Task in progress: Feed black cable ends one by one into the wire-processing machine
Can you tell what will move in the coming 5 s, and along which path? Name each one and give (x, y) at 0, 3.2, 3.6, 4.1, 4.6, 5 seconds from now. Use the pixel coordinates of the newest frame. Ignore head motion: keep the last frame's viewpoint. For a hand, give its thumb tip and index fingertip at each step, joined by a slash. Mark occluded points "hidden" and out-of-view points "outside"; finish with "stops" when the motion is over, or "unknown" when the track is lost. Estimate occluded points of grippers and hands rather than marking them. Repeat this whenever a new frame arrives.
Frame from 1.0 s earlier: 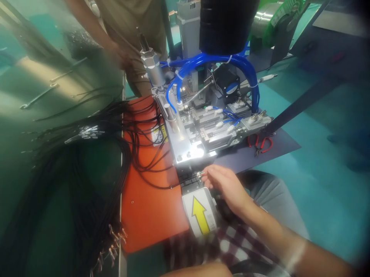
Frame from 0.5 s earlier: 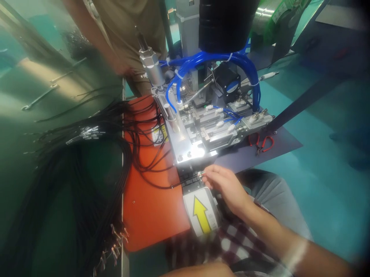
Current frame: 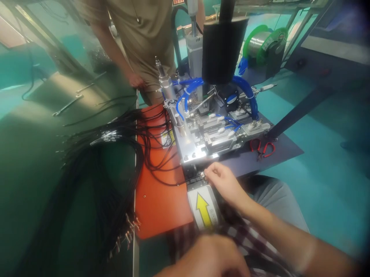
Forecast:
small metal connector with wire ends: (203, 174) hidden (172, 229) (173, 200) (174, 199) (178, 202)
left hand: outside (132, 249)/(145, 228) (168, 235)/(173, 226) (170, 204)/(178, 214) (173, 206)/(177, 207) (174, 211)/(180, 208)
right hand: (204, 171)/(211, 177) (151, 242)/(150, 254) (168, 225)/(173, 228) (176, 202)/(177, 199) (180, 197)/(182, 204) (189, 201)/(187, 207)

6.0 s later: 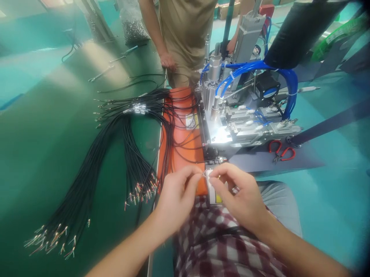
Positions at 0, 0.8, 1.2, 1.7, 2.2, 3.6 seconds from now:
left hand: (200, 175)/(203, 183) (199, 172)/(200, 182) (200, 176)/(203, 181) (199, 177)/(203, 180) (203, 181)/(209, 179) (208, 171)/(205, 177)
right hand: (213, 178)/(212, 182) (215, 178)/(209, 177) (208, 174)/(210, 172) (208, 172)/(209, 177) (209, 172)/(211, 179) (216, 170)/(216, 176)

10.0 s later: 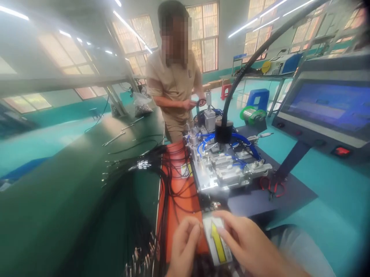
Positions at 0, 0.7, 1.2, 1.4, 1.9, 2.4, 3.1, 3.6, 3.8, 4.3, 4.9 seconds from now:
small metal connector with wire ends: hidden hidden (199, 221) (196, 212) (196, 213) (198, 216) (197, 217) (195, 218) (197, 217) (195, 220) (198, 216)

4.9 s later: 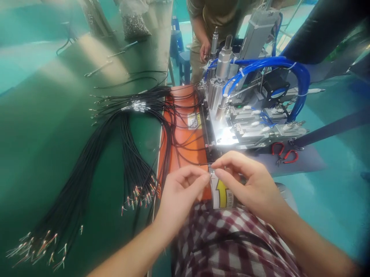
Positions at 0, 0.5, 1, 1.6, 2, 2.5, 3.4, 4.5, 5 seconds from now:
small metal connector with wire ends: (210, 170) hidden hidden (207, 171) (208, 170) (207, 174) (211, 176) (209, 182) (208, 174)
right hand: (219, 171)/(215, 173) (211, 176)/(213, 180) (211, 175)/(210, 180) (218, 176)/(208, 170) (216, 175)/(213, 172) (216, 177)/(209, 180) (215, 175)/(215, 182) (210, 184)/(216, 193) (216, 179)/(210, 175)

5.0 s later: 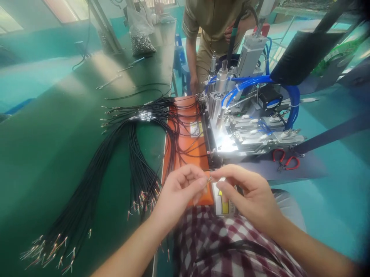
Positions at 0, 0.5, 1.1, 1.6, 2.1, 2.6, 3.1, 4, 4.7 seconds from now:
left hand: (208, 179)/(204, 184) (210, 178)/(206, 182) (209, 179)/(207, 184) (218, 183)/(212, 182) (211, 178)/(208, 180) (213, 180)/(210, 182) (213, 179)/(209, 186) stops
right hand: (218, 184)/(212, 180) (215, 181)/(216, 184) (216, 184)/(215, 191) (216, 176)/(221, 183) (217, 174)/(215, 174) (214, 174)/(216, 182) (212, 172)/(212, 180) (212, 178)/(215, 184) (217, 176)/(217, 183)

